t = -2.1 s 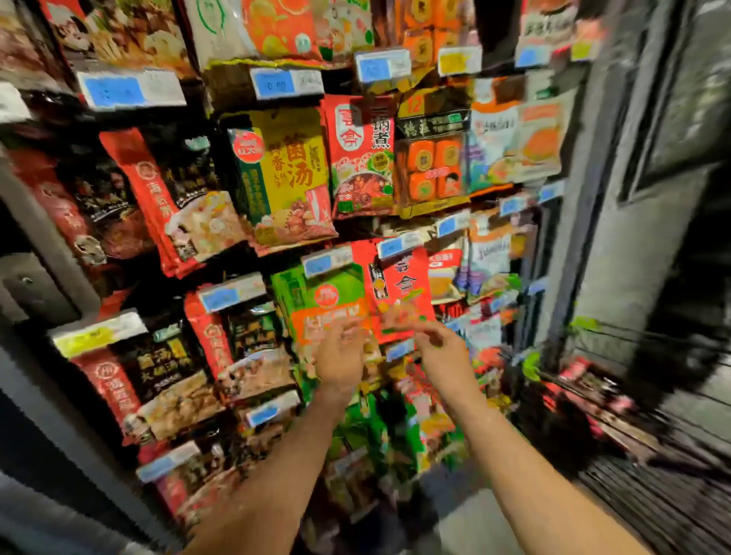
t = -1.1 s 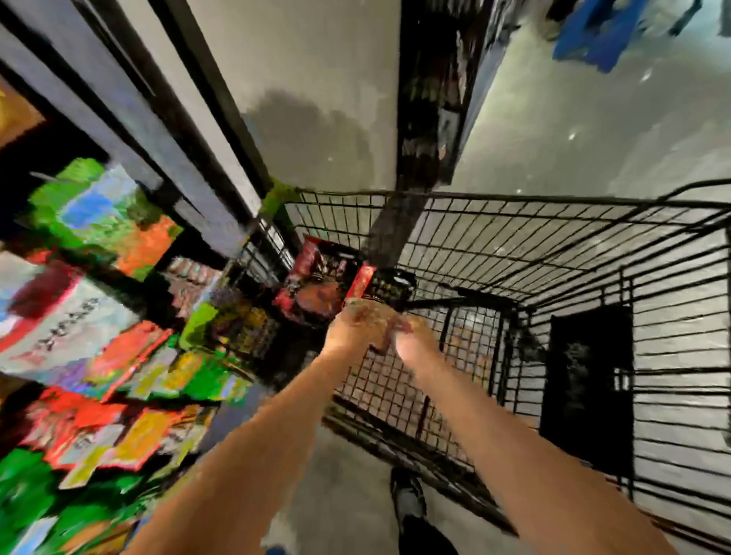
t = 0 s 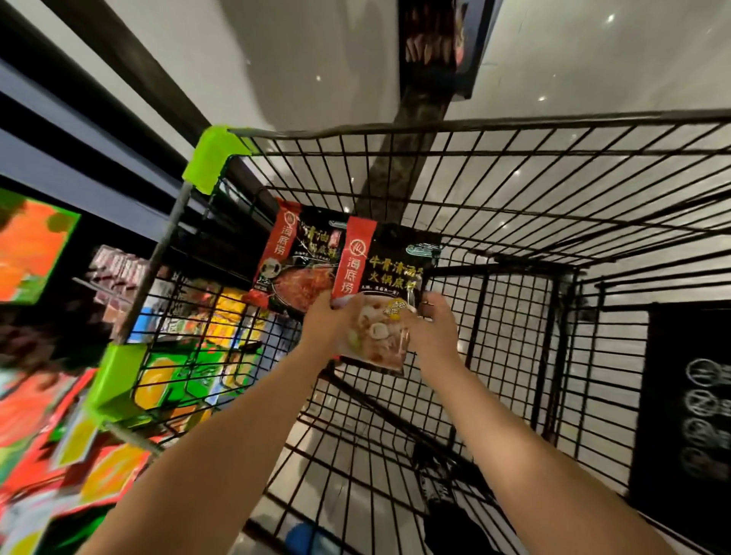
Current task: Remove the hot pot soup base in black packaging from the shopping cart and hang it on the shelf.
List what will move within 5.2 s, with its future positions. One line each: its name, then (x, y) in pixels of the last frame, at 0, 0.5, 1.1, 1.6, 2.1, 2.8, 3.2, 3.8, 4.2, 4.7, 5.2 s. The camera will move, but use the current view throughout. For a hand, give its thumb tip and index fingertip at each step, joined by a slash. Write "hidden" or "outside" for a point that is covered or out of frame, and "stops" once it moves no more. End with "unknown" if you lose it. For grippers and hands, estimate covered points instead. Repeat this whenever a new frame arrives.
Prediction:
black beef bone soup base packets: (382, 295) (366, 291) (391, 296) (368, 287) (367, 293) (336, 323) outside hidden hidden hidden hidden
left hand: (359, 295)/(346, 296) (337, 291)/(325, 295) (304, 299)/(296, 288) (345, 282)/(322, 280) (345, 292)/(331, 288) (251, 338)/(238, 343) outside unknown
right hand: (406, 310)/(412, 299) (400, 311)/(414, 298) (439, 318)/(433, 311) (418, 290)/(416, 285) (396, 301)/(406, 304) (376, 342)/(396, 333) unknown

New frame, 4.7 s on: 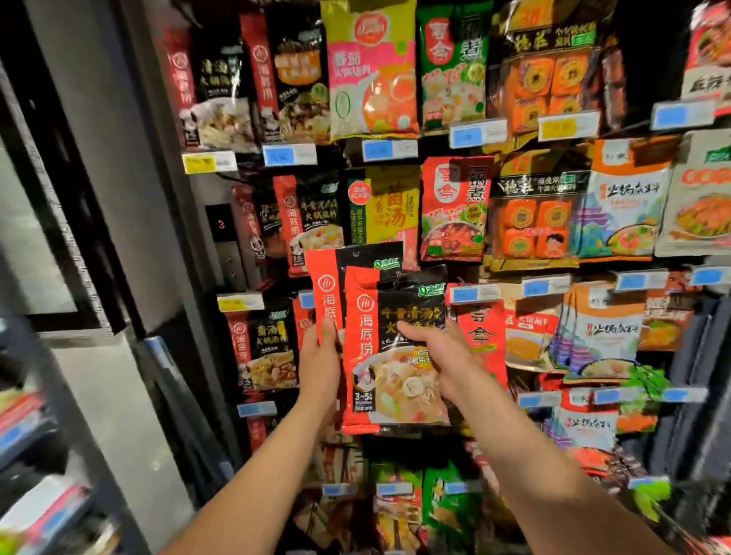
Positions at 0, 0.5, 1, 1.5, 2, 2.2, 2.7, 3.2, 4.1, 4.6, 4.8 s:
black beef bone soup base packets: (388, 346) (319, 310) (326, 264) (321, 246) (318, 246) (315, 241) (322, 245) (312, 242) stops
left hand: (328, 311)/(338, 314) (270, 250)/(279, 249) (285, 195)/(288, 209) (289, 174)/(288, 192) (282, 182)/(283, 192) (283, 170)/(285, 184) (290, 182)/(289, 195) (278, 187)/(287, 190) (280, 180)/(282, 190) (283, 184)/(285, 197) (274, 187)/(273, 191)
right hand: (386, 321)/(411, 317) (322, 294)/(338, 285) (323, 249)/(336, 238) (319, 231)/(332, 219) (317, 234)/(328, 222) (318, 232)/(327, 220) (322, 234)/(328, 224) (317, 228)/(331, 216) (320, 227)/(324, 211) (327, 220)/(331, 212) (323, 221)/(333, 216)

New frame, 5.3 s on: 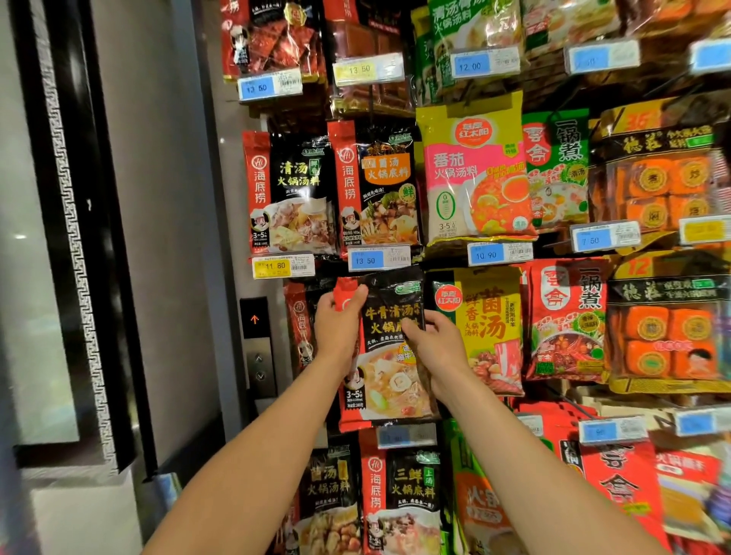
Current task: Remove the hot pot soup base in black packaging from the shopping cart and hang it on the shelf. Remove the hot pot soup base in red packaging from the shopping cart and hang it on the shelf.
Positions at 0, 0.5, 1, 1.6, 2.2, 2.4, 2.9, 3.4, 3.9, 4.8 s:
left hand: (364, 286)/(354, 296) (366, 281)/(358, 295) (379, 331)/(346, 319) (373, 403)/(350, 382) outside outside outside outside outside outside
right hand: (396, 316)/(406, 312) (410, 325)/(411, 318) (418, 360)/(421, 346) (422, 390)/(427, 384) outside outside outside outside outside outside

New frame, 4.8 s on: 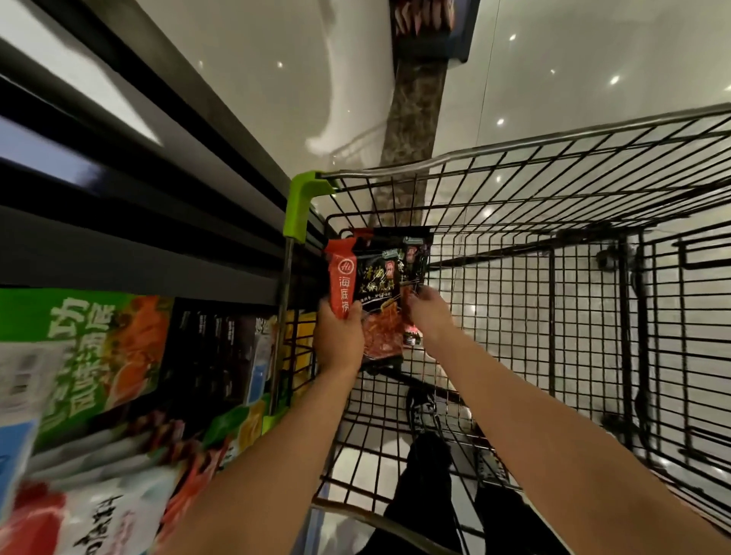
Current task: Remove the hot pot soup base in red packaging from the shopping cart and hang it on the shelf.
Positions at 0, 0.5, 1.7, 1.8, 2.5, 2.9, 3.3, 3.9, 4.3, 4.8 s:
red spicy soup base packets: (375, 295) (381, 300) outside outside hidden hidden hidden hidden hidden hidden
right hand: (411, 295)/(409, 291) (413, 301)/(418, 290) outside unknown

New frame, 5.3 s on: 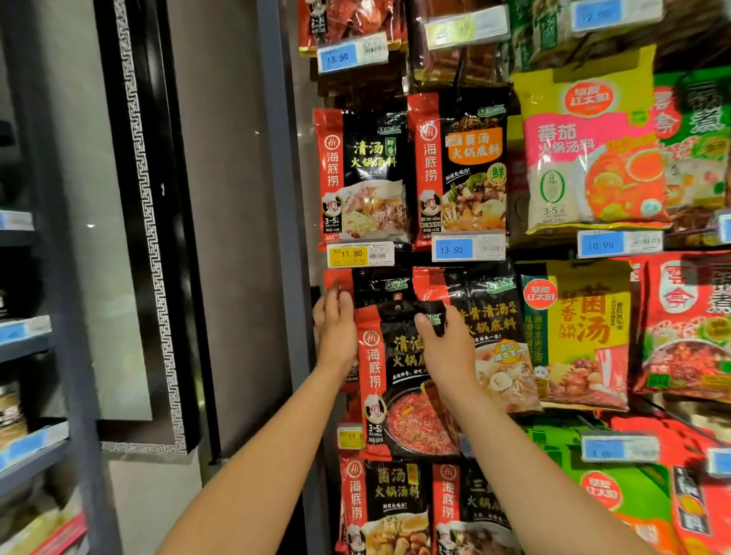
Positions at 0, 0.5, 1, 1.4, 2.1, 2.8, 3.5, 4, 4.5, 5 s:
red spicy soup base packets: (397, 366) (386, 362) (382, 345) (382, 345) (381, 342) (376, 331) (377, 322) (367, 327) (374, 330) hidden
left hand: (343, 290)/(337, 280) (356, 295)/(352, 300) (341, 275)/(342, 286) (337, 276)/(336, 290) (354, 275)/(335, 287) (372, 336)/(325, 310) (374, 333)/(342, 312) (372, 382)/(372, 366) outside outside
right hand: (420, 311)/(440, 295) (408, 289)/(419, 287) (400, 272)/(400, 286) (395, 270)/(394, 275) (388, 267)/(391, 271) (399, 343)/(413, 314) (390, 342)/(409, 320) (395, 366)/(404, 350) outside unknown

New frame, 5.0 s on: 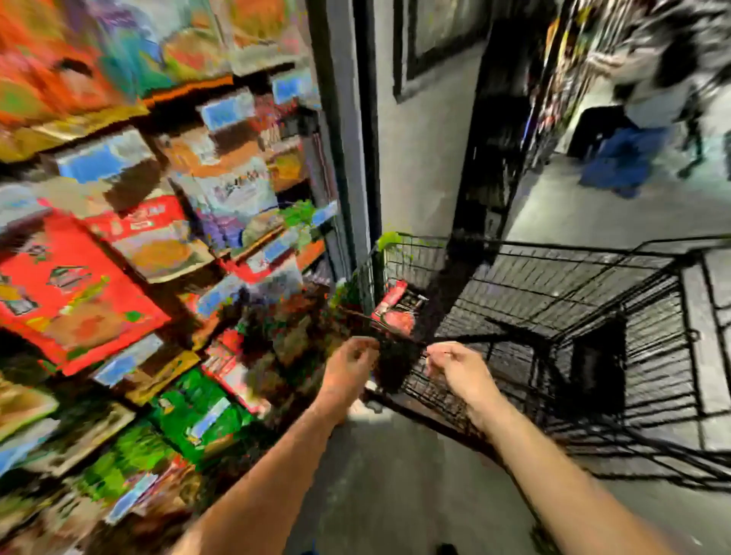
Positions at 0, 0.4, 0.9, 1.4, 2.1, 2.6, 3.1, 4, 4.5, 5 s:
red spicy soup base packets: (399, 309) (399, 309) (399, 309) (408, 317) (416, 302) (403, 291) (324, 390) outside outside hidden
left hand: (372, 354)/(379, 350) (421, 312)/(426, 311) (404, 302)/(407, 302) (399, 313)/(394, 304) (396, 286)/(386, 288) (366, 278)/(355, 271) (271, 379)/(275, 383) unknown
right hand: (436, 364)/(424, 363) (457, 329)/(449, 325) (412, 303)/(413, 307) (406, 316)/(411, 318) (442, 294)/(444, 300) (433, 275)/(442, 279) (327, 348)/(322, 333) outside unknown

